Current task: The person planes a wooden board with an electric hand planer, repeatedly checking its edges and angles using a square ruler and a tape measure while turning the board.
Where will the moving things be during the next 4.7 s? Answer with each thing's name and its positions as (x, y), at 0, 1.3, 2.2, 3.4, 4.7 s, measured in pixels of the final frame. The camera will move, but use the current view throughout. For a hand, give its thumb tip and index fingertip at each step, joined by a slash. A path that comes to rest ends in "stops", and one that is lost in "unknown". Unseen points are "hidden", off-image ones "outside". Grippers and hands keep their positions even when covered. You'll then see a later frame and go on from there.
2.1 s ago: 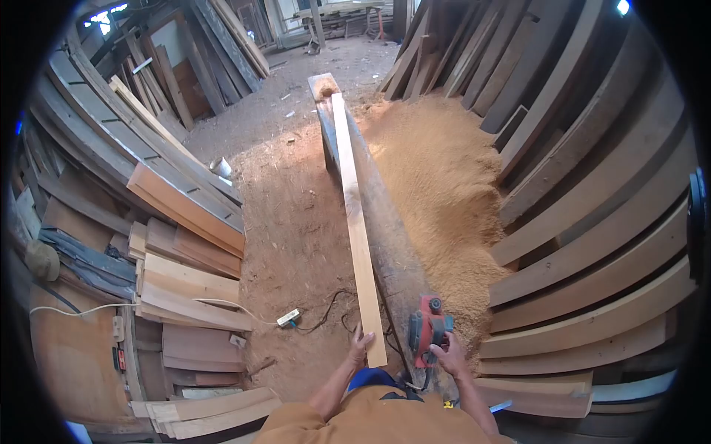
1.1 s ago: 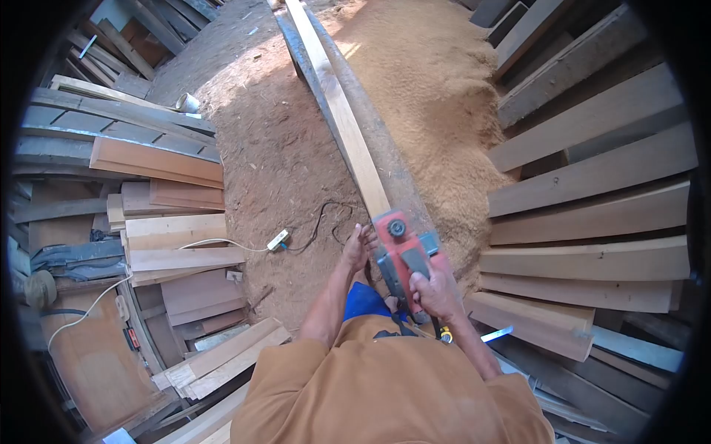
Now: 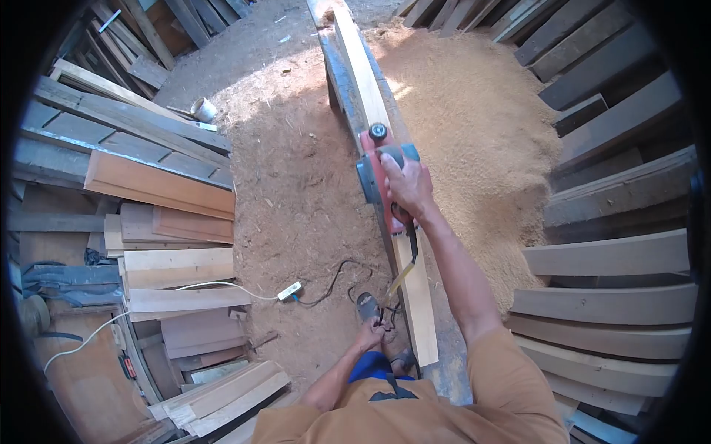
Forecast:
long pale wooden board: (373, 111) (373, 111) (373, 111) (373, 111) (406, 207)
red and teal electric hand planer: (386, 175) (433, 379) (397, 204) (418, 278) (471, 381)
left hand: (385, 325)/(385, 323) (388, 385)/(385, 379) (409, 291)/(400, 282) (387, 352)/(388, 341) (438, 340)/(414, 323)
right hand: (383, 155)/(386, 170) (435, 407)/(439, 384) (394, 190)/(399, 186) (418, 293)/(420, 280) (474, 385)/(467, 381)

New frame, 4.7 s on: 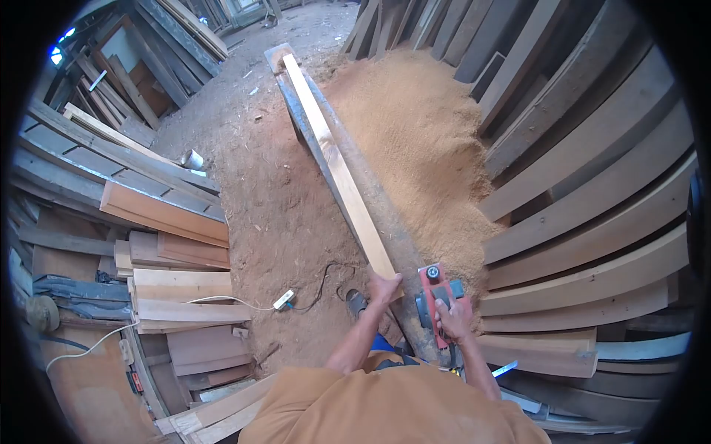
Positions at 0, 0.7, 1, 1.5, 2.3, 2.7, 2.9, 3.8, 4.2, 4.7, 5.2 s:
long pale wooden board: (333, 161) (304, 132) (312, 103) (323, 98) (301, 132) (323, 161) (329, 154) (324, 118) (324, 115) (308, 165) (292, 213)
red and teal electric hand planer: (439, 303) (422, 302) stops
metal square ruler with black handle: (504, 369) (504, 369) (504, 369) (504, 369) (504, 369) (504, 369) (504, 369) (504, 340) (503, 325) (473, 203) (289, 225)
left hand: (399, 275)/(375, 267) (271, 220)/(323, 179) (252, 185)/(317, 125) (270, 172)/(332, 117) (292, 192)/(344, 138) (318, 216)/(351, 188) (309, 214)/(344, 178) (291, 136)/(340, 116) (281, 133)/(332, 111) (323, 243)/(349, 229) (343, 334)/(361, 322)
right hand: (439, 300)/(435, 304) (423, 298)/(420, 307) (423, 299)/(420, 305) (462, 327)/(468, 328) (446, 367)/(456, 364) (451, 370)/(461, 365) (459, 365)/(469, 360) (491, 366)/(499, 367) (498, 327)/(501, 325) (495, 247)/(497, 241) (339, 220)/(335, 214)

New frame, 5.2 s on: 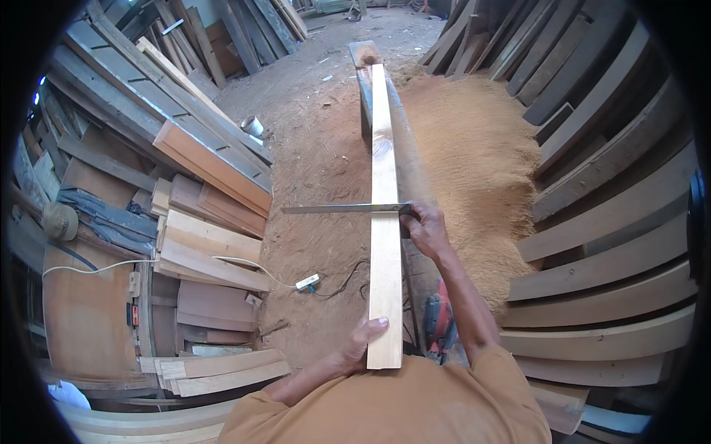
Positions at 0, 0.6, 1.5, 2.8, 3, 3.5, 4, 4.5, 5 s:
long pale wooden board: (384, 194) (385, 184) (377, 196) (441, 200) (454, 189) (444, 178) (430, 171) (440, 190) (426, 179)
metal square ruler with black handle: (361, 208) (360, 192) (350, 183) (508, 354) (493, 389) (484, 400) (504, 394) stops
left hand: (383, 320)/(398, 315) (384, 323)/(396, 315) (373, 321)/(388, 315) (386, 243)/(449, 225) (397, 215)/(464, 197) (395, 187)/(460, 172) (396, 183)/(460, 172) (386, 200)/(446, 186) (379, 200)/(429, 181)
right hand: (405, 217)/(401, 211) (403, 203)/(400, 196) (395, 194)/(393, 189) (494, 358)/(494, 364) (475, 393)/(476, 396) (461, 393)/(464, 393) (505, 358)/(502, 360) unknown

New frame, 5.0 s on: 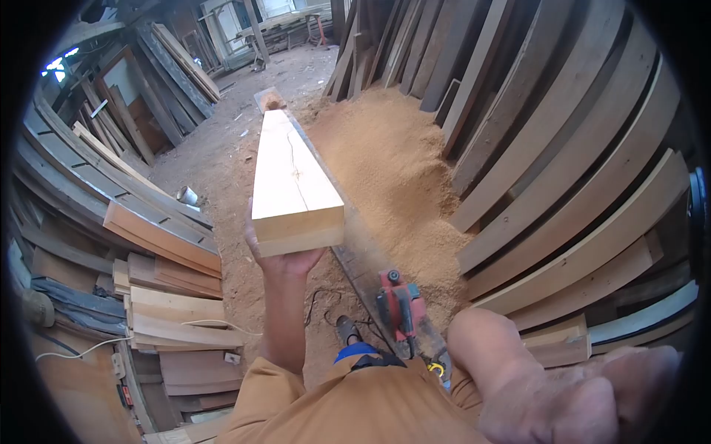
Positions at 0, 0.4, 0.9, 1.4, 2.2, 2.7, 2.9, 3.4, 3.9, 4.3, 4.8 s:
long pale wooden board: (289, 170) (285, 170) (280, 158) (280, 158) (300, 175) (317, 215) (318, 213) (314, 207) (307, 212) (298, 192) (304, 177)
left hand: (260, 195)/(292, 171) (256, 200)/(289, 176) (247, 174)/(282, 148) (252, 183)/(287, 159) (299, 222)/(327, 211) (354, 304)/(348, 291) (353, 303)/(349, 291) (361, 292)/(335, 280) (338, 303)/(315, 289) (294, 309)/(275, 302) (265, 250)/(254, 238)

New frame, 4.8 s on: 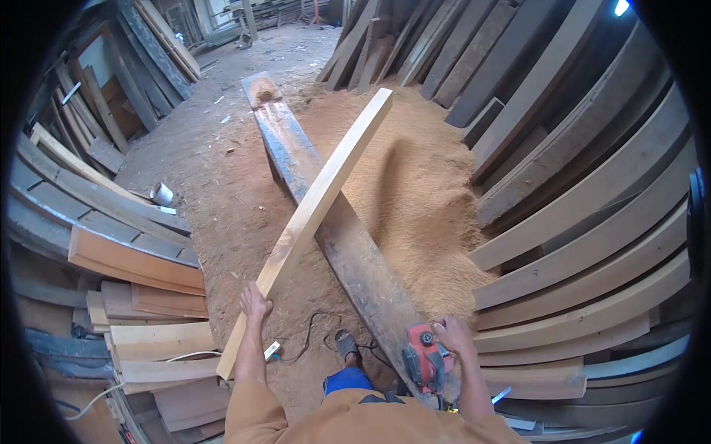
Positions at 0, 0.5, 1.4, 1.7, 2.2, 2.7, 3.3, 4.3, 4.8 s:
long pale wooden board: (314, 208) (320, 203) (312, 221) (315, 206) (329, 189) (351, 193) (344, 225) (357, 288) (368, 314)
left hand: (269, 302)/(254, 287) (323, 218)/(313, 187) (348, 236)/(354, 218) (346, 233)/(341, 207) (376, 249)/(350, 234) (377, 283)/(353, 267) (392, 325)/(375, 305) (266, 302)/(284, 254) (267, 299)/(344, 267)
right hand: (438, 327)/(442, 327) (442, 314)/(448, 313) (461, 265)/(468, 246) (444, 301)/(457, 283) (425, 320)/(444, 306) (448, 300)/(448, 290) (426, 329)/(412, 313) (444, 425)/(439, 311) (513, 354)/(417, 339)

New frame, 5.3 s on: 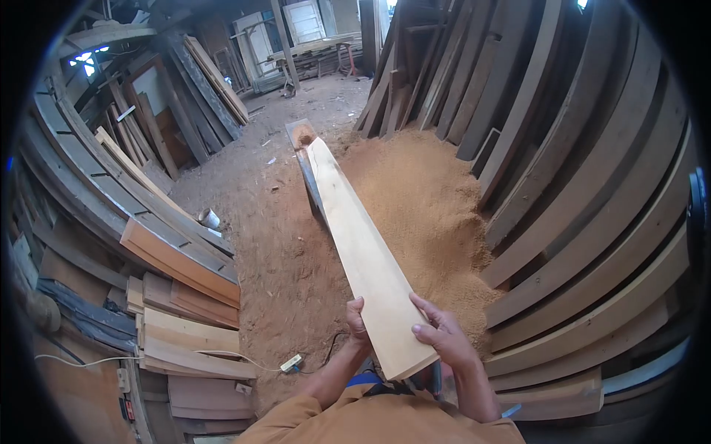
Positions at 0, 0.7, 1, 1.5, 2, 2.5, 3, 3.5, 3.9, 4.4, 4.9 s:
long pale wooden board: (358, 244) (302, 197) (295, 193) (304, 190) (307, 186) (310, 188) (324, 196) (340, 229) (342, 230) (348, 227) (451, 237)
left hand: (361, 299)/(386, 285) (313, 203)/(332, 193) (306, 195)/(331, 181) (311, 201)/(333, 187) (302, 203)/(330, 189) (314, 193)/(333, 180) (316, 206)/(348, 193) (362, 298)/(381, 301) (383, 310)/(368, 302) (359, 274)/(374, 277) (414, 244)/(469, 233)
right hand: (414, 329)/(415, 298) (314, 275)/(355, 204) (310, 259)/(348, 188) (314, 265)/(354, 199) (310, 266)/(347, 197) (317, 255)/(358, 189) (335, 261)/(367, 216) (385, 357)/(401, 340) (389, 360)/(405, 343) (409, 352)/(426, 332) (469, 285)/(481, 264)

